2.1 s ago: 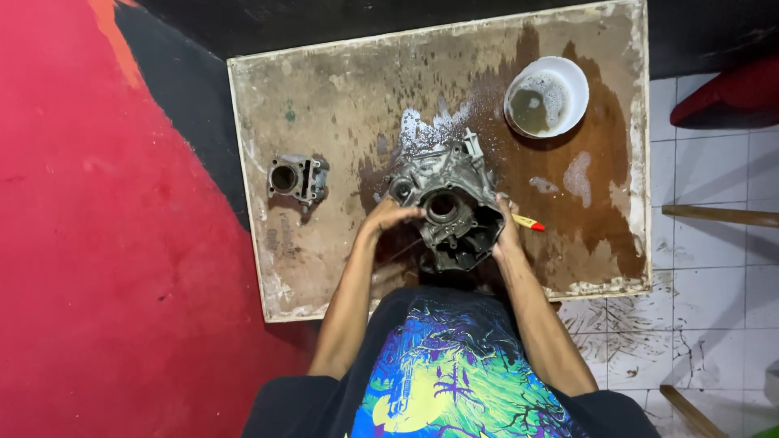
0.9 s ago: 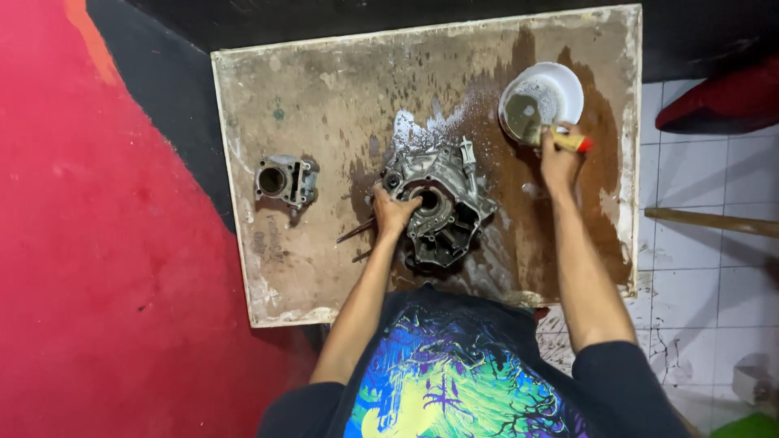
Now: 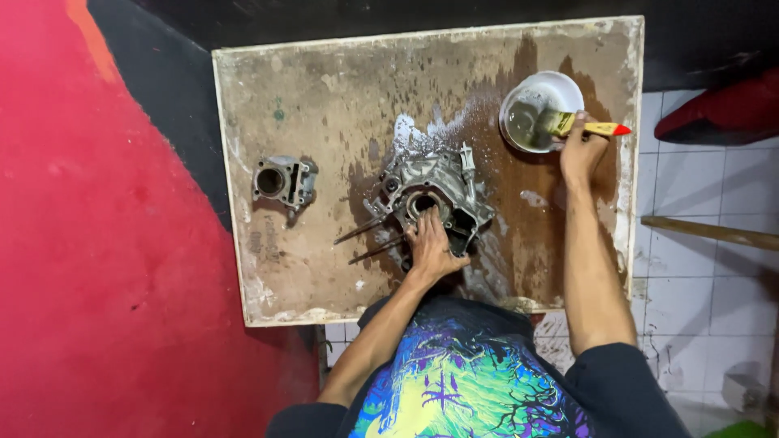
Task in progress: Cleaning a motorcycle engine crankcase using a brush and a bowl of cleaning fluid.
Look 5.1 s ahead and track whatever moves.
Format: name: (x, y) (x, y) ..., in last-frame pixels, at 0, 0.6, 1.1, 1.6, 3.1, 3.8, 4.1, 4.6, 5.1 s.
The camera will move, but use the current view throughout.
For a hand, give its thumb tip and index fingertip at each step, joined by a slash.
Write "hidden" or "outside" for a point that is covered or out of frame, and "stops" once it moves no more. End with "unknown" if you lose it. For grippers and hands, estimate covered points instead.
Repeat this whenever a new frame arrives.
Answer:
grey metal engine crankcase: (432, 207) (428, 220) stops
wooden paintbrush with red tip: (582, 127) (505, 198) (495, 211) (495, 205) (492, 206) (496, 205) (481, 199) (483, 194) (475, 190)
left hand: (468, 261)/(434, 207) (455, 273)/(427, 219) (455, 269)/(428, 218) (453, 269)/(428, 220) (451, 271)/(425, 219) (449, 271)/(422, 221) stops
right hand: (578, 117)/(573, 117) (500, 199)/(500, 190) (479, 213)/(483, 212) (481, 209)/(480, 209) (476, 211)/(479, 213) (479, 208)/(473, 214) (475, 189)/(474, 186) (468, 193)/(466, 192) (462, 206)/(465, 208)

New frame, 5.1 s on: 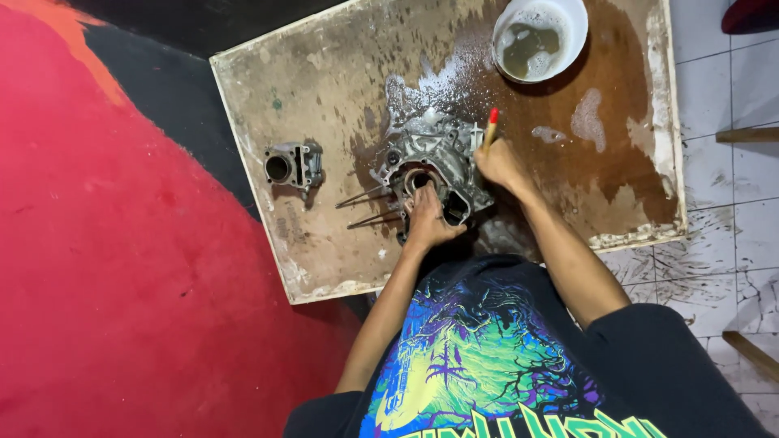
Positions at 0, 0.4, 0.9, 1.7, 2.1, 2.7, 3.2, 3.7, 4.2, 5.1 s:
wooden paintbrush with red tip: (488, 137) (492, 171) (519, 182) (487, 226) (521, 208) (518, 199) (497, 183) (466, 149) (489, 154) (478, 136)
right hand: (475, 157)/(480, 160) (485, 171)/(483, 180) (504, 173)/(502, 172) (480, 208)/(477, 203) (506, 195)/(505, 188) (509, 189)/(506, 188) (482, 177)/(476, 183) (446, 153)/(448, 156) (466, 168)/(469, 166) (463, 136)/(460, 141)

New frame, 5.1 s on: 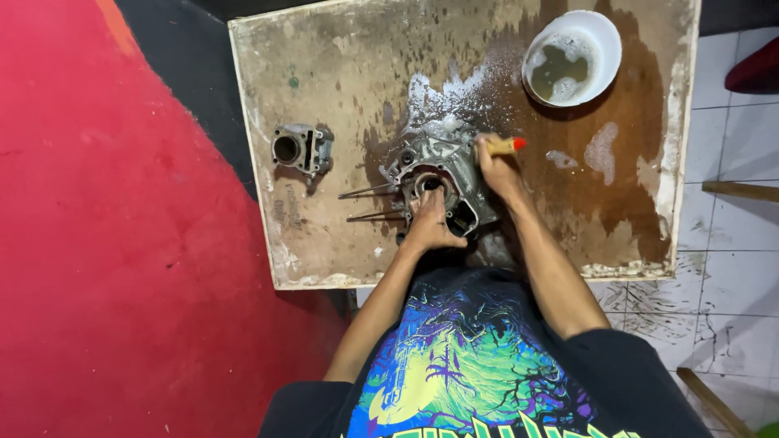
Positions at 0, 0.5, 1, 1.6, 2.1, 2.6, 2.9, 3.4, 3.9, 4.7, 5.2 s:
wooden paintbrush with red tip: (495, 147) (503, 174) (515, 141) (515, 116) (507, 133) (507, 156) (506, 142) (510, 175) (504, 168) (589, 73) (617, 78)
right hand: (481, 145)/(476, 149) (490, 160)/(482, 164) (505, 132)/(493, 134) (499, 108)/(487, 113) (493, 129)/(482, 135) (486, 149)/(476, 154) (495, 129)/(489, 127) (490, 181)/(487, 192) (491, 159)/(483, 165) (577, 77)/(584, 76) (608, 67)/(611, 63)

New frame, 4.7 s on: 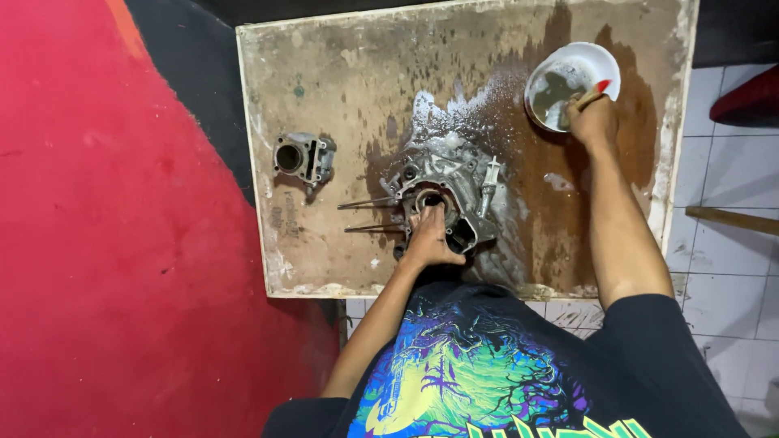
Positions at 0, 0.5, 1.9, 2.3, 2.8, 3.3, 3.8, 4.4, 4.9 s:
wooden paintbrush with red tip: (585, 100) (613, 107) (522, 211) (507, 213) (516, 211) (522, 218) (500, 195) (526, 181) (528, 151)
right hand: (573, 102)/(581, 102) (605, 96)/(607, 92) (499, 209)/(498, 205) (493, 211)/(491, 210) (502, 213)/(503, 214) (509, 213)/(506, 215) (489, 189)/(482, 193) (514, 172)/(511, 174) (516, 146)/(509, 154)

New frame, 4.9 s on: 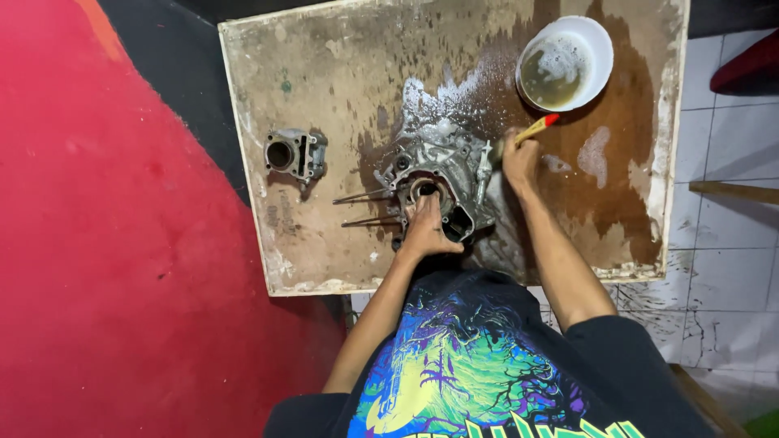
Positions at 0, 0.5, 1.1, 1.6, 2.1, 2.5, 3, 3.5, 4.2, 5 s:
wooden paintbrush with red tip: (522, 136) (497, 136) (489, 121) (515, 208) (513, 178) (504, 191) (482, 144) (513, 210) (513, 216) (510, 184)
left hand: (460, 249)/(437, 192) (461, 250)/(437, 192) (463, 251)/(438, 191) (461, 248)/(437, 191) (457, 259)/(433, 201) stops
right hand: (510, 131)/(504, 140) (489, 145)/(494, 161) (482, 132)/(487, 138) (503, 197)/(496, 199) (498, 169)/(491, 168) (486, 184)/(483, 182) (465, 144)/(460, 146) (494, 205)/(487, 205) (496, 207)/(492, 209) (494, 178)/(489, 176)

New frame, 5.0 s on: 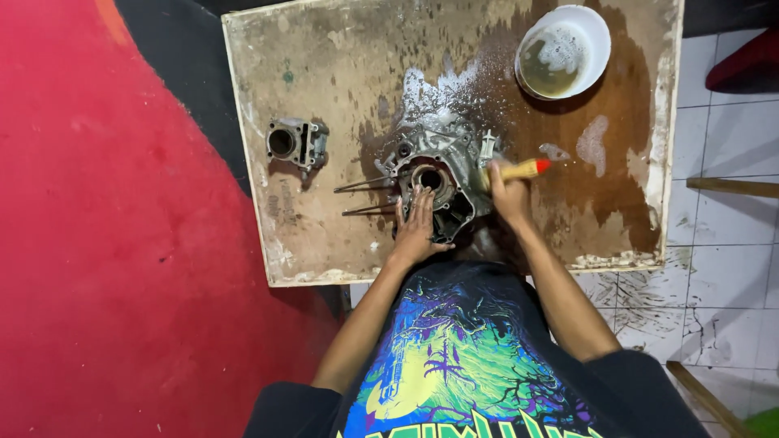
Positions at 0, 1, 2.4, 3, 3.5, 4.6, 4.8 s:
grey metal engine crankcase: (441, 181) (443, 181) (459, 187) (448, 178) (444, 171) stops
wooden paintbrush with red tip: (510, 173) (516, 114) (554, 138) (616, 88) (598, 67) (522, 140) (518, 131)
left hand: (452, 250)/(429, 191) (452, 252)/(431, 192) (482, 227)/(463, 195) (448, 201)/(454, 194) (472, 219)/(451, 192) (476, 200)/(451, 185) (475, 200)/(451, 186)
right hand: (494, 167)/(489, 165) (499, 105)/(493, 111) (536, 129)/(530, 131) (603, 77)/(603, 73) (586, 65)/(587, 66) (503, 139)/(504, 141) (498, 133)/(500, 136)

